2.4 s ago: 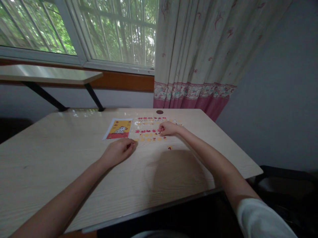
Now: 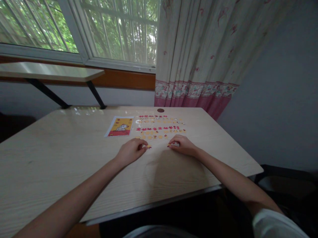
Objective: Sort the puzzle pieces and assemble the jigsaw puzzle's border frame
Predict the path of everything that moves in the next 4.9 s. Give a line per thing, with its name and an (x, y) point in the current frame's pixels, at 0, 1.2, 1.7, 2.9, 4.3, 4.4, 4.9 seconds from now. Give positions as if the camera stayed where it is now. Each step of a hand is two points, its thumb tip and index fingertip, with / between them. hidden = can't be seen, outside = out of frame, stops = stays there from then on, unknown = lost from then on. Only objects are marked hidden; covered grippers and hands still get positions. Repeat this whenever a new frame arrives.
left hand: (146, 148)/(147, 146) (147, 148)/(149, 147) (147, 149)/(149, 147) (147, 149)/(149, 147) (137, 139)/(136, 139) stops
right hand: (170, 147)/(170, 145) (170, 147)/(169, 145) (170, 147)/(169, 145) (170, 147)/(169, 145) (177, 137)/(176, 136) (177, 137)/(175, 137) (174, 138)/(172, 138)

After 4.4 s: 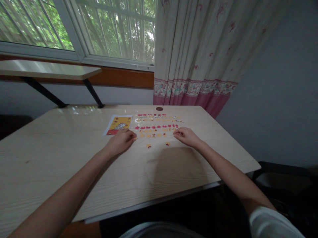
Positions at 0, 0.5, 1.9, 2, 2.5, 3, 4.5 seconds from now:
yellow edge puzzle piece: (170, 134) (170, 135) (159, 137) (158, 140) (154, 146) stops
left hand: (135, 138)/(135, 138) (135, 138)/(136, 137) (145, 145)/(147, 144) (146, 146)/(148, 145) (147, 147)/(148, 146) (147, 147)/(152, 147) (145, 149)/(153, 147)
right hand: (176, 136)/(174, 135) (173, 137)/(171, 137) (163, 138)/(163, 139) (161, 141)/(162, 141) (158, 146)/(158, 146) (158, 146)/(158, 146) (170, 145)/(168, 144)

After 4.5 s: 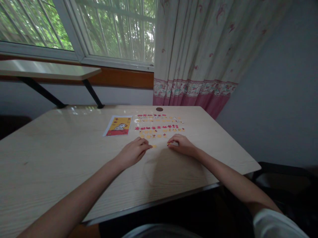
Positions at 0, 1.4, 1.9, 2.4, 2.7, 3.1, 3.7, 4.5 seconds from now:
yellow edge puzzle piece: (142, 137) (142, 137) (142, 137) (142, 137) (142, 137) (142, 137) (141, 136) (148, 140)
left hand: (145, 150)/(152, 148) (134, 138)/(134, 138) (135, 139)/(133, 142) (135, 141)/(137, 140) (135, 141)/(136, 141) (135, 141)/(137, 141) (136, 141)/(136, 142) (141, 143)/(142, 145)
right hand: (169, 146)/(168, 144) (170, 146)/(169, 144) (186, 130)/(185, 130) (185, 131)/(183, 129) (175, 132)/(172, 130) (164, 132)/(162, 132) (143, 137)/(144, 136) (151, 142)/(148, 140)

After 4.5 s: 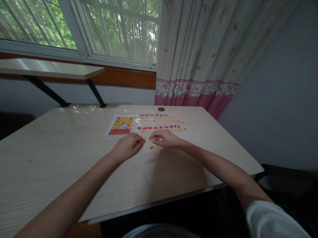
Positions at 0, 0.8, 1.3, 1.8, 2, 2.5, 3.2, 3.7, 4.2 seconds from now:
yellow edge puzzle piece: (150, 140) (158, 143) (159, 146) stops
left hand: (143, 143)/(143, 144) (157, 144)/(157, 146) (149, 149)/(156, 147) (149, 150)/(157, 148) (150, 149)/(156, 148) (152, 151)/(159, 147) (149, 151)/(158, 146) (145, 147)/(152, 145) (142, 146)/(149, 146)
right hand: (153, 142)/(150, 140) (161, 146)/(160, 142) (161, 149)/(161, 145) (161, 148)/(161, 146) (161, 148)/(161, 146) (161, 148)/(159, 144) (171, 146)/(169, 144) (170, 131)/(167, 132) (168, 130)/(164, 130)

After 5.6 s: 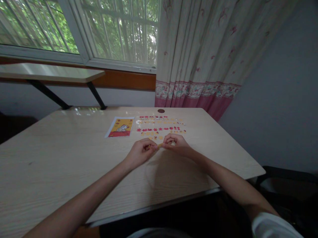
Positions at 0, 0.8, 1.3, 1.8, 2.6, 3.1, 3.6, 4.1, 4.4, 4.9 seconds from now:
left hand: (156, 147)/(157, 150) (154, 145)/(154, 147) (151, 151)/(157, 150) (151, 152)/(159, 149) (152, 149)/(160, 149) (152, 150)/(160, 149) (152, 150)/(160, 149) (145, 147)/(150, 146) (149, 149)/(151, 148) (148, 146)/(151, 144)
right hand: (162, 146)/(163, 145) (163, 145)/(163, 141) (164, 150)/(164, 147) (166, 150)/(164, 145) (168, 150)/(167, 146) (167, 150)/(166, 147) (166, 147)/(166, 148) (171, 145)/(169, 144) (168, 148)/(168, 146) (168, 145)/(168, 143)

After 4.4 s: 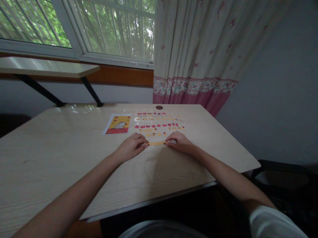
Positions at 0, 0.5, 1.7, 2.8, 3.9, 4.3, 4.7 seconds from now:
yellow puzzle piece with red pattern: (164, 134) (164, 134) (164, 134) (164, 134) (164, 133) (154, 141) (154, 138)
left hand: (148, 145)/(149, 145) (146, 142)/(149, 141) (141, 140)/(141, 140) (139, 139)/(140, 140) (142, 140)/(144, 142) (152, 142)/(152, 144) (152, 140)/(152, 142)
right hand: (166, 144)/(166, 142) (167, 141)/(167, 139) (175, 132)/(174, 132) (183, 129)/(182, 127) (165, 134)/(164, 135) (156, 141)/(157, 140) (157, 139)/(157, 139)

